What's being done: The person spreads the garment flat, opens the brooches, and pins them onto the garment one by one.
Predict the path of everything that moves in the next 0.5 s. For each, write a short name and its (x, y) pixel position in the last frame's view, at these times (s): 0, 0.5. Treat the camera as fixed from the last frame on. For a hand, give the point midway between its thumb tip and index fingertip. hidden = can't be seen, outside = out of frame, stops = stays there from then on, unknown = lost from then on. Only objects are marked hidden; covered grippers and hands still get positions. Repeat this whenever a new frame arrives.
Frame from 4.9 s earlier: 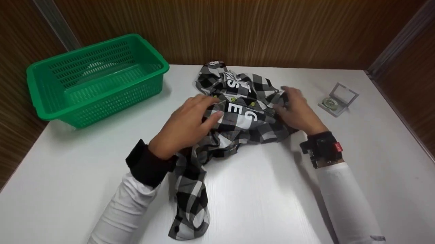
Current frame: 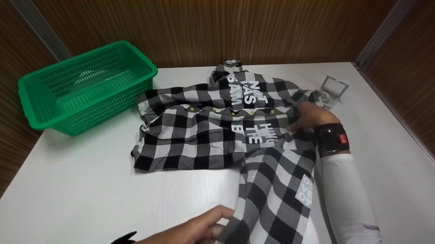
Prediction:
left hand: (238, 231) (213, 171)

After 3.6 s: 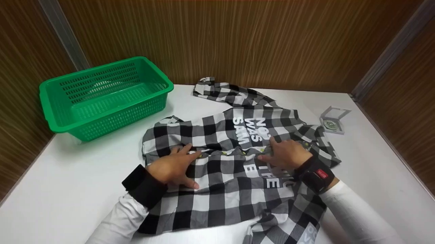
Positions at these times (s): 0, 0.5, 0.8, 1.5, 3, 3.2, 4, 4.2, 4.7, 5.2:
black and white plaid shirt: (232, 163) (231, 167) (232, 168) (237, 165) (247, 157) (247, 157) (248, 161) stops
left hand: (204, 166) (206, 182) (216, 200) (203, 186) (209, 209) (209, 208) (215, 222) (206, 224) (191, 225) (197, 209)
right hand: (267, 145) (256, 138) (246, 135) (272, 158) (233, 221) (238, 203) (238, 225) (238, 234) (249, 204) (249, 202)

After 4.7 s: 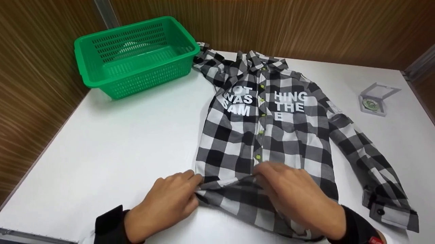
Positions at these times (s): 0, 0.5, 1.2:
left hand: (198, 188) (205, 174) unknown

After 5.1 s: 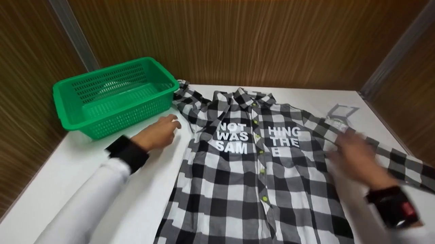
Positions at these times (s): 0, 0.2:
left hand: (180, 132) (182, 117)
right hand: (332, 144) (270, 180)

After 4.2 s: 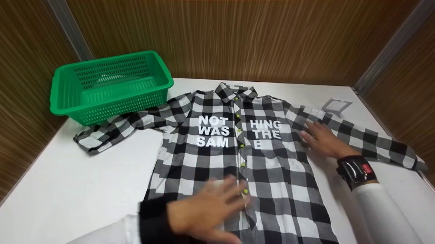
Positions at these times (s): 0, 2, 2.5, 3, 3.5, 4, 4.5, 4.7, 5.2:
round green and white brooch: hidden hidden (246, 92) (224, 95) (221, 96) (221, 97) (223, 93) stops
right hand: (306, 127) (314, 90) (244, 91) (224, 90) stops

